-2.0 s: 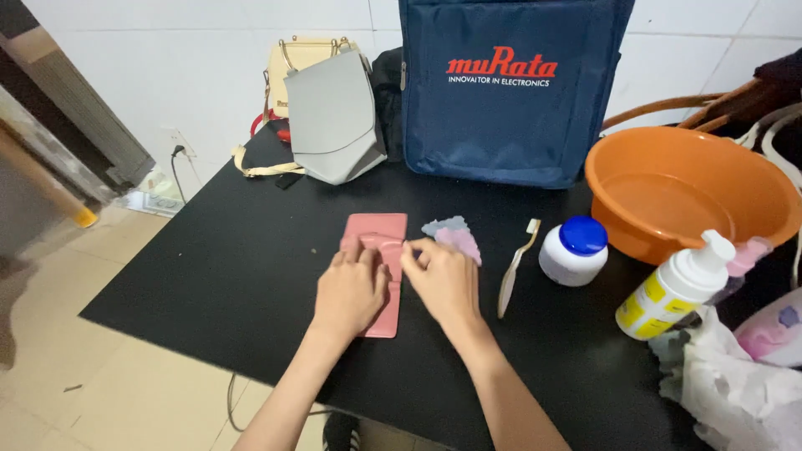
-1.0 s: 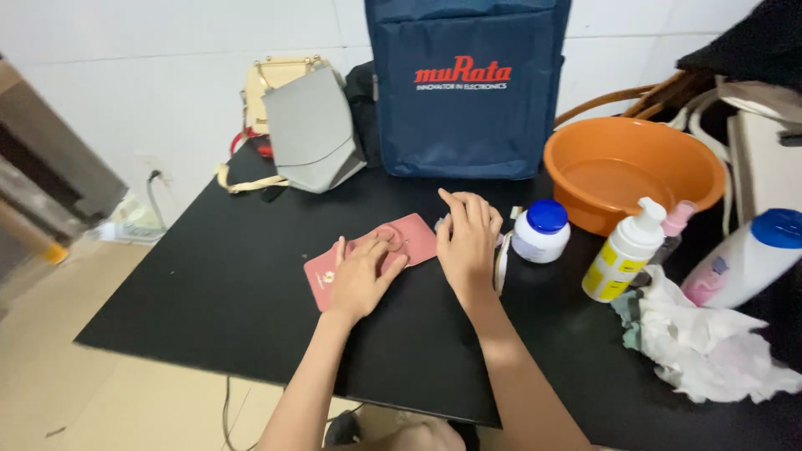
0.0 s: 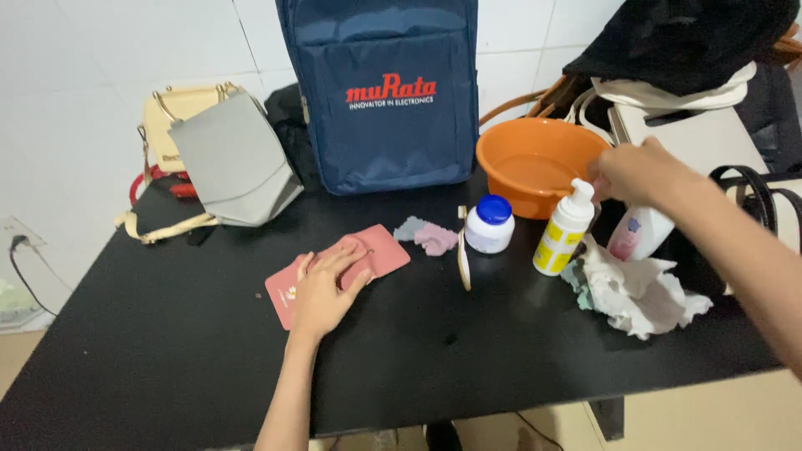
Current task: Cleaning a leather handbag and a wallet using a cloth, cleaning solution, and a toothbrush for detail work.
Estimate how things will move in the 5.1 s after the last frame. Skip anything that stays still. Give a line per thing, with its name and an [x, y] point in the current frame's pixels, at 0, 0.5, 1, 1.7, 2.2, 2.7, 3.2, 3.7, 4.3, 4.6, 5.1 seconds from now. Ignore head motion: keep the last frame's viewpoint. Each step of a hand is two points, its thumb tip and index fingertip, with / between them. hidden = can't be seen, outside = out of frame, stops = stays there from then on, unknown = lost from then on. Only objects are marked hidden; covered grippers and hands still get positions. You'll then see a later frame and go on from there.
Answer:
pink leather wallet: [337, 273] [336, 273] [335, 274] [337, 269] [336, 273] [336, 271] [336, 269] [335, 268] [336, 266] [339, 263] [357, 264]
white and beige toothbrush: [462, 247] [462, 247] [462, 247] [471, 221] [549, 128] [537, 133] [535, 146] [497, 114] [385, 245] [381, 263] [380, 274]
left hand: [370, 269]/[367, 252] [366, 270]/[365, 252] [363, 272]/[364, 255] [356, 271]/[361, 252] [357, 270]/[360, 254] [352, 262]/[356, 248] [260, 277]/[254, 257] [292, 277]/[281, 266] [295, 272]/[283, 268] [294, 272]/[283, 268] [318, 274]/[310, 269]
right hand: [597, 197]/[595, 191] [596, 198]/[606, 183] [540, 187]/[551, 178] [467, 223]/[496, 241] [550, 127]/[563, 142] [544, 125]/[571, 137] [554, 122]/[567, 123] [539, 106]/[542, 105] [425, 256]/[425, 250] [408, 274]/[406, 266] [405, 303]/[407, 296]

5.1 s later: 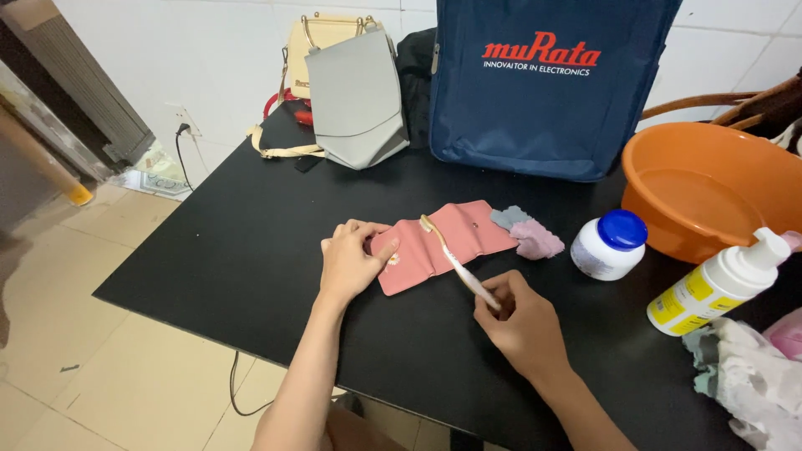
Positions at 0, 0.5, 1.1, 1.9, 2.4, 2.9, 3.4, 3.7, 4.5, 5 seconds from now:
white and beige toothbrush: [459, 266] [459, 258] [464, 266] [462, 269] [464, 271] [461, 270] [466, 267] [482, 255] [476, 260] [467, 268]
left hand: [397, 241]/[391, 232] [399, 241]/[393, 233] [395, 251]/[390, 236] [398, 254]/[396, 237] [401, 256]/[396, 238] [401, 257]/[397, 239] [395, 246]/[388, 232] [399, 248]/[397, 227] [397, 246]/[397, 225] [390, 240]/[389, 224]
right hand: [476, 304]/[481, 297] [477, 299]/[478, 282] [480, 291]/[484, 284] [483, 293]/[478, 278] [484, 294]/[482, 281] [478, 297]/[473, 284] [483, 297]/[479, 284] [498, 288]/[492, 269] [495, 288]/[490, 273] [493, 294]/[484, 277]

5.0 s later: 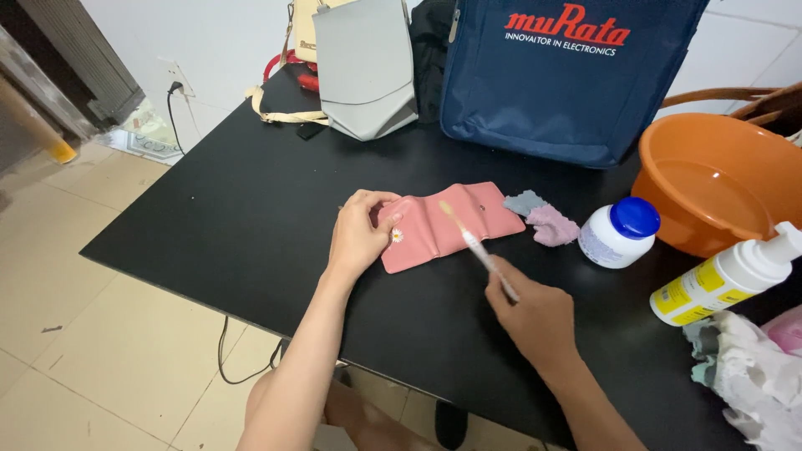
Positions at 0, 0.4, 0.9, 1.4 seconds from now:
right hand: [502, 276]/[494, 259] [498, 277]/[490, 259] [497, 275]/[492, 257] [485, 280]/[481, 265]

